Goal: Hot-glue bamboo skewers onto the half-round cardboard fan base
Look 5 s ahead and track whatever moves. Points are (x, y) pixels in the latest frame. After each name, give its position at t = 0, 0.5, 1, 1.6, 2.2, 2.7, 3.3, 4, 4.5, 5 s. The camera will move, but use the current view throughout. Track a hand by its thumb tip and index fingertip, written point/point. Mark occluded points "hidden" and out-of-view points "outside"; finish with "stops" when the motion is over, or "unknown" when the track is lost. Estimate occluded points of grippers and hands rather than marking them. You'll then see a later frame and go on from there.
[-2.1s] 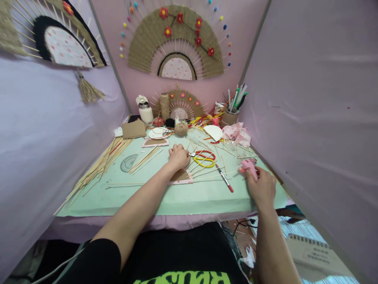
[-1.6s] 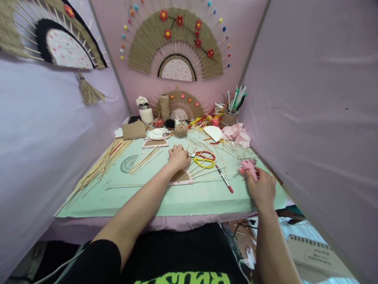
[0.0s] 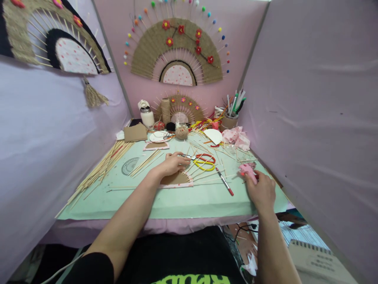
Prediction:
pink hot glue gun: (247, 171) (248, 171) (247, 171) (247, 171) (247, 171) (247, 171) (247, 172) (247, 171) (256, 169) (261, 164)
bamboo skewer: hidden hidden hidden hidden hidden hidden hidden (189, 157) (195, 154) (187, 137)
left hand: (184, 168)/(192, 165) (184, 168)/(192, 166) (185, 168)/(192, 166) (186, 168)/(192, 166) (185, 168)/(191, 166) (185, 168)/(191, 166) (185, 168)/(192, 166) (188, 157)/(189, 157) (193, 163)/(191, 164) (185, 146)/(185, 151)
right hand: (247, 173)/(252, 171) (246, 173)/(252, 171) (246, 173)/(252, 171) (246, 173)/(252, 171) (246, 173)/(252, 171) (246, 173)/(252, 171) (245, 173)/(252, 171) (246, 173)/(252, 171) (256, 171)/(259, 170) (259, 173)/(251, 173)

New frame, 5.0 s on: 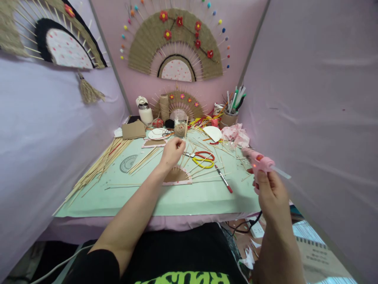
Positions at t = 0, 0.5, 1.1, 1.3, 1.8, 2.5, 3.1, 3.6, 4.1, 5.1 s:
pink hot glue gun: (260, 162) (202, 169) (197, 171) (197, 171) (199, 169) (201, 168) (204, 166) (252, 164) (255, 170) (253, 169)
bamboo skewer: (185, 134) (165, 135) (164, 134) (165, 134) (164, 134) (164, 134) (176, 136) (192, 152) stops
left hand: (184, 143)/(184, 148) (168, 139)/(168, 143) (167, 140)/(168, 143) (167, 140)/(168, 143) (167, 139)/(168, 143) (168, 139)/(168, 143) (178, 144)/(177, 148) (190, 156)/(189, 159) (189, 161)/(189, 163) (188, 162)/(189, 163)
right hand: (258, 170)/(250, 170) (205, 172)/(203, 183) (200, 174)/(200, 184) (200, 174)/(201, 184) (201, 172)/(202, 182) (202, 171)/(203, 182) (206, 170)/(206, 179) (251, 167)/(246, 177) (253, 170)/(253, 173) (251, 170)/(253, 171)

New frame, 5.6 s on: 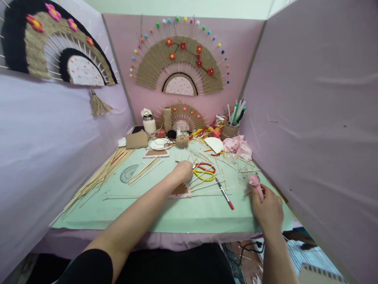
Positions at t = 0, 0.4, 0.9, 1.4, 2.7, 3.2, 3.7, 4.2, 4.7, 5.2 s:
left hand: (188, 172)/(189, 173) (189, 172)/(189, 174) (189, 172)/(190, 173) (189, 172)/(190, 174) (185, 176)/(193, 170) (186, 180)/(195, 177) (187, 180)/(195, 178) stops

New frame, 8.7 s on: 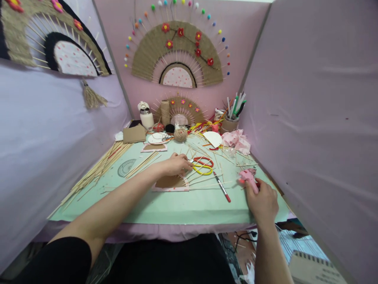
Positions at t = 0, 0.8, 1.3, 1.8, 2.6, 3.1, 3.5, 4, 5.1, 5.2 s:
left hand: (184, 174)/(190, 174) (171, 157)/(170, 160) (170, 194)/(171, 169) (169, 190)/(170, 170) (169, 190)/(170, 171) (169, 181)/(171, 168) (183, 170)/(188, 170) (184, 174)/(189, 172) stops

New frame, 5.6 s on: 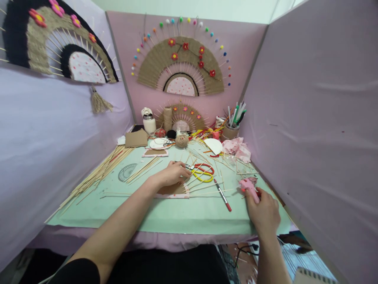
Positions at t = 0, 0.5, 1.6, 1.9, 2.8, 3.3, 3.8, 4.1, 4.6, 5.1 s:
pink hot glue gun: (249, 187) (249, 188) (249, 188) (250, 188) (249, 188) (249, 188) (249, 187) (250, 187) (271, 186) (258, 187)
left hand: (186, 181)/(189, 183) (186, 181)/(188, 183) (185, 181)/(187, 183) (184, 181)/(188, 183) (184, 181)/(189, 183) (183, 180)/(188, 183) (186, 176)/(190, 180) (196, 175)/(193, 177) (197, 177)/(193, 178) (195, 174)/(193, 178)
right hand: (248, 190)/(254, 188) (248, 190)/(255, 188) (248, 191)/(255, 188) (248, 191)/(255, 188) (248, 191)/(256, 188) (248, 190)/(255, 188) (248, 190)/(255, 188) (249, 190)/(256, 187) (270, 192)/(267, 189) (259, 196)/(251, 192)

